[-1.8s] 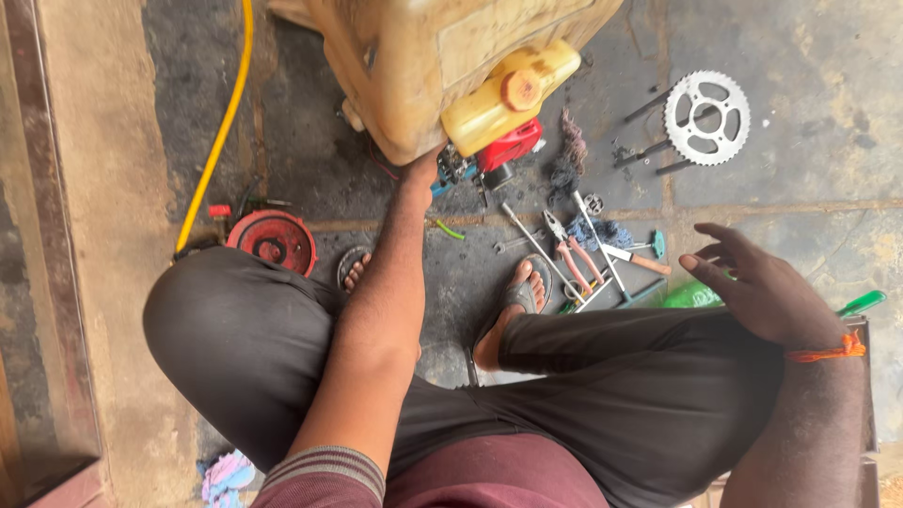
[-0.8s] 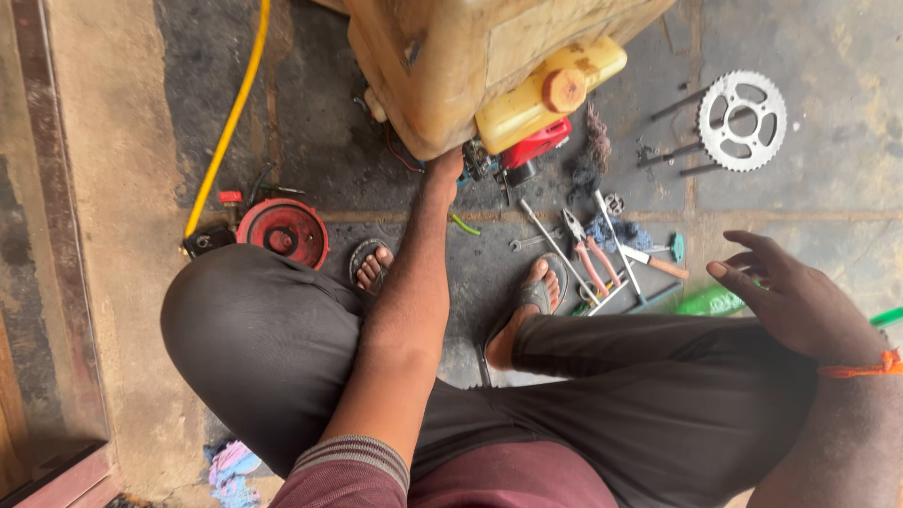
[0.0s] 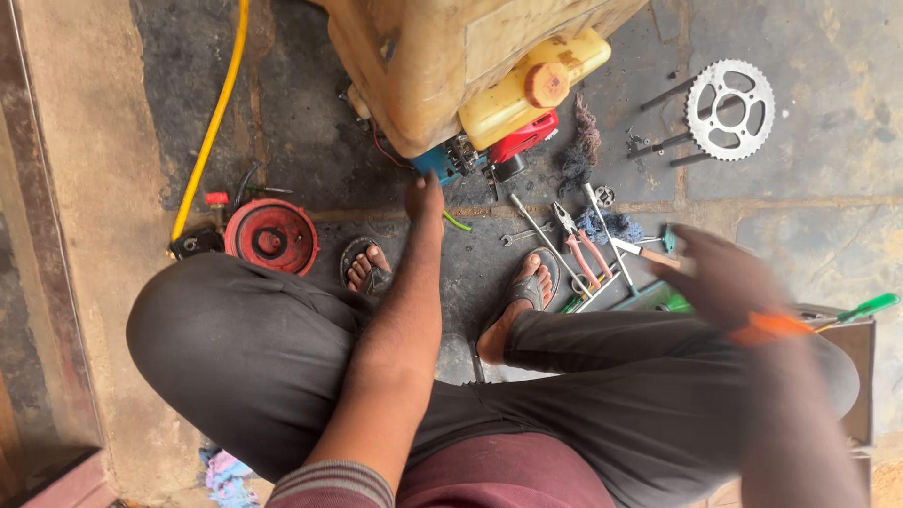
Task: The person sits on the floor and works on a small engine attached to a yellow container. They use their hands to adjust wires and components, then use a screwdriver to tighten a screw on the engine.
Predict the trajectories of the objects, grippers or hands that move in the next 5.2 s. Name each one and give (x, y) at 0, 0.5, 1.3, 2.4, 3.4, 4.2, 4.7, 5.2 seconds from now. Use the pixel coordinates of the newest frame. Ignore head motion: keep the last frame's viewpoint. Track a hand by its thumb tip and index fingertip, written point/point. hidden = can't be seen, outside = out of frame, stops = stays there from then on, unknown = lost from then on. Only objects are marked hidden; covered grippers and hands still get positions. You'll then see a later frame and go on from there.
small steel spanner: (526, 233) (507, 219) (476, 196) hidden hidden hidden hidden hidden
left hand: (433, 166)/(434, 179) (445, 208)/(438, 214) (502, 213)/(497, 211) (398, 140)/(403, 132) (404, 131)/(416, 122) (401, 142)/(411, 135) (406, 139)/(415, 132) (419, 137)/(423, 127)
right hand: (653, 266)/(677, 224) (505, 232)/(499, 218) (477, 204)/(490, 191) (528, 238)/(535, 201) (434, 169)/(450, 138) (438, 156)/(451, 140) (442, 157)/(452, 144) (447, 160)/(458, 152)

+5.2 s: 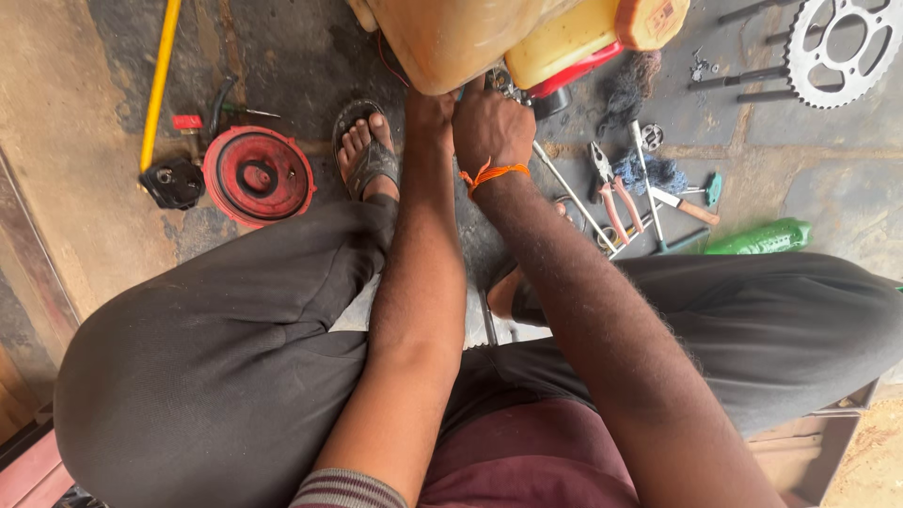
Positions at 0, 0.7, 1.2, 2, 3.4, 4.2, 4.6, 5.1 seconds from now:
left hand: (432, 57)/(437, 43) (427, 46)/(435, 37) (380, 57)/(400, 53) (425, 109)/(431, 113) (441, 55)/(443, 50) (427, 66)/(444, 53) (408, 77)/(445, 52) (416, 73)/(440, 65)
right hand: (473, 100)/(486, 88) (462, 98)/(488, 77) (503, 149)/(506, 122) (487, 147)/(487, 133) (458, 112)/(470, 115) (466, 109)/(503, 70) (478, 112)/(509, 90) (481, 99)/(498, 97)

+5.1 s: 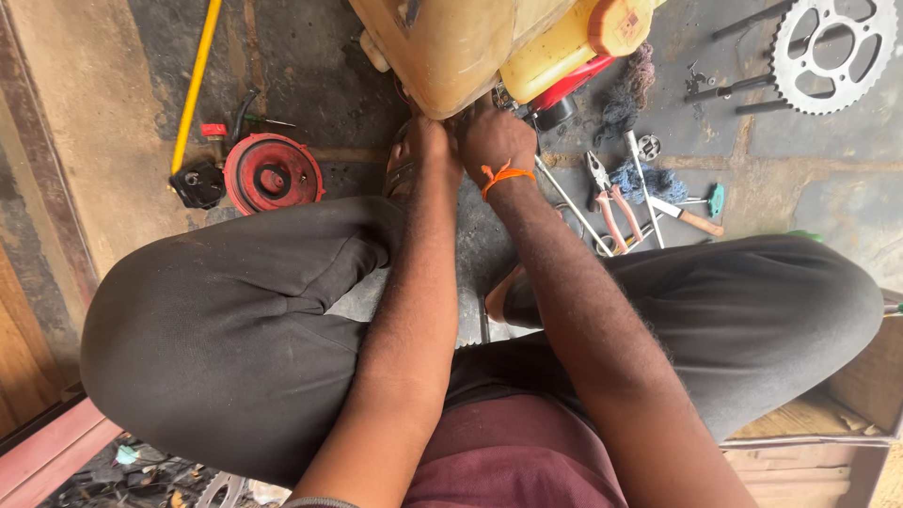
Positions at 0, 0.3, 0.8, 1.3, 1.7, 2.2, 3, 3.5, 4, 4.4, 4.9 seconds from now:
left hand: (414, 96)/(438, 90) (426, 92)/(442, 89) (420, 91)/(427, 82) (408, 100)/(427, 89) (418, 111)/(434, 92) (418, 111)/(426, 94) (439, 103)/(449, 91) (442, 92)/(450, 80) (445, 91)/(450, 77) (470, 94)/(462, 75) (440, 91)/(454, 79)
right hand: (466, 116)/(483, 116) (466, 132)/(486, 111) (478, 137)/(488, 120) (472, 129)/(485, 106) (480, 130)/(493, 89) (462, 135)/(485, 105) (453, 124)/(459, 126) (445, 109)/(454, 105) (464, 127)/(469, 133) (496, 151)/(507, 143) (478, 150)/(503, 134)

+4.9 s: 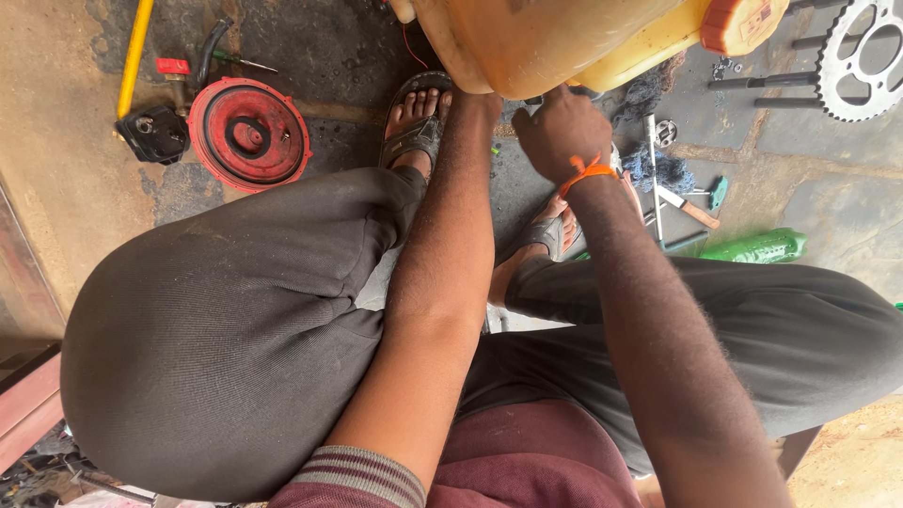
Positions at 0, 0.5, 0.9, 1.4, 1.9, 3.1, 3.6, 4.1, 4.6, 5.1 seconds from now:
left hand: (462, 38)/(476, 26) (475, 32)/(478, 24) (479, 27)/(481, 23) (475, 20)/(479, 18) (483, 22)/(488, 21) (483, 17)/(492, 19) (491, 24)/(501, 27) (493, 29)/(505, 32) (491, 24)/(506, 29) (485, 18)/(502, 22)
right hand: (523, 116)/(550, 100) (535, 105)/(556, 93) (528, 78)/(554, 82) (533, 75)/(546, 71) (534, 81)/(557, 74) (539, 83)/(557, 75) (538, 84)/(555, 74) (537, 86)/(552, 68) (539, 85)/(553, 70) (542, 79)/(561, 68)

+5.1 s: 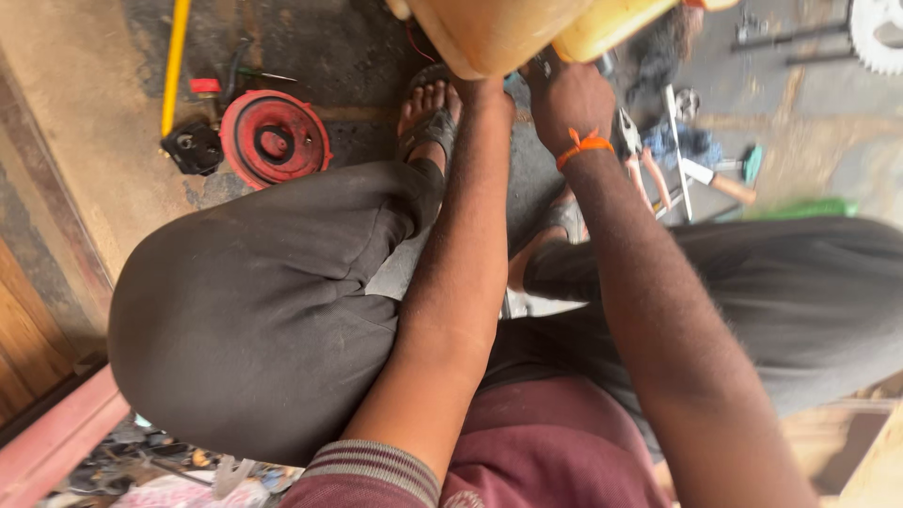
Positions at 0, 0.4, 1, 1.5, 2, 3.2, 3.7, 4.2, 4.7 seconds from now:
yellow sprayer tank with attached engine: (545, 23) (545, 23) (545, 23) (545, 23) (545, 23) (545, 23) (545, 23) (545, 23) outside
left hand: (467, 18)/(487, 19) (421, 45)/(437, 51) (480, 52)/(478, 44) (486, 41)/(483, 31) (494, 42)/(492, 31) (501, 48)/(487, 34) (500, 39)/(477, 24) (498, 37)/(478, 20) (502, 42)/(484, 19)
right hand: (524, 73)/(544, 59) (520, 105)/(547, 79) (540, 185)/(534, 171) (689, 213)/(716, 151) (649, 181)/(673, 122) (645, 183)/(666, 130) (646, 183)/(667, 131) (578, 177)/(578, 122) (529, 124)/(524, 63)

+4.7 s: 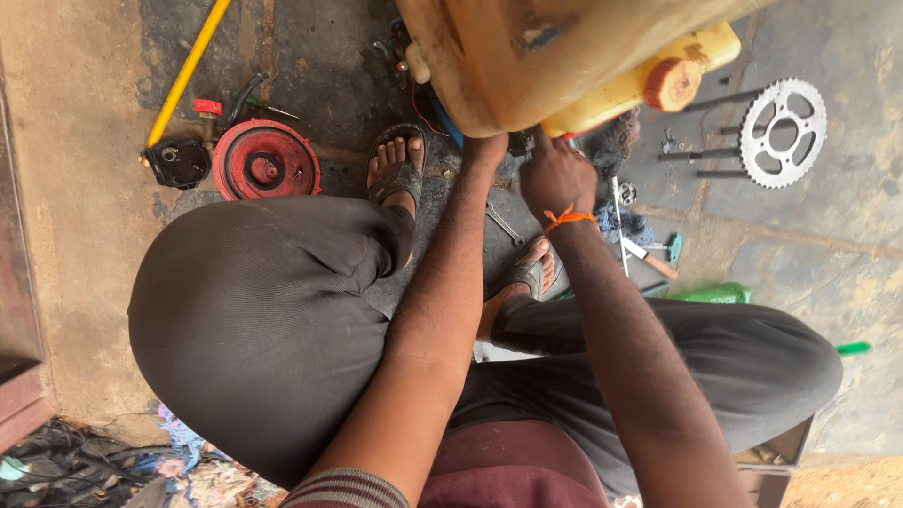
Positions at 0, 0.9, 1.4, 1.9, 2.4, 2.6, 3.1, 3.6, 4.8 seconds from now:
left hand: (506, 106)/(493, 85) (503, 107)/(489, 94) (509, 105)/(491, 93) (510, 104)/(488, 88) (508, 111)/(492, 104) (518, 108)/(497, 92) stops
right hand: (533, 166)/(535, 118) (620, 241)/(634, 196) (610, 224)/(628, 183) (612, 222)/(629, 181) (609, 224)/(628, 184) stops

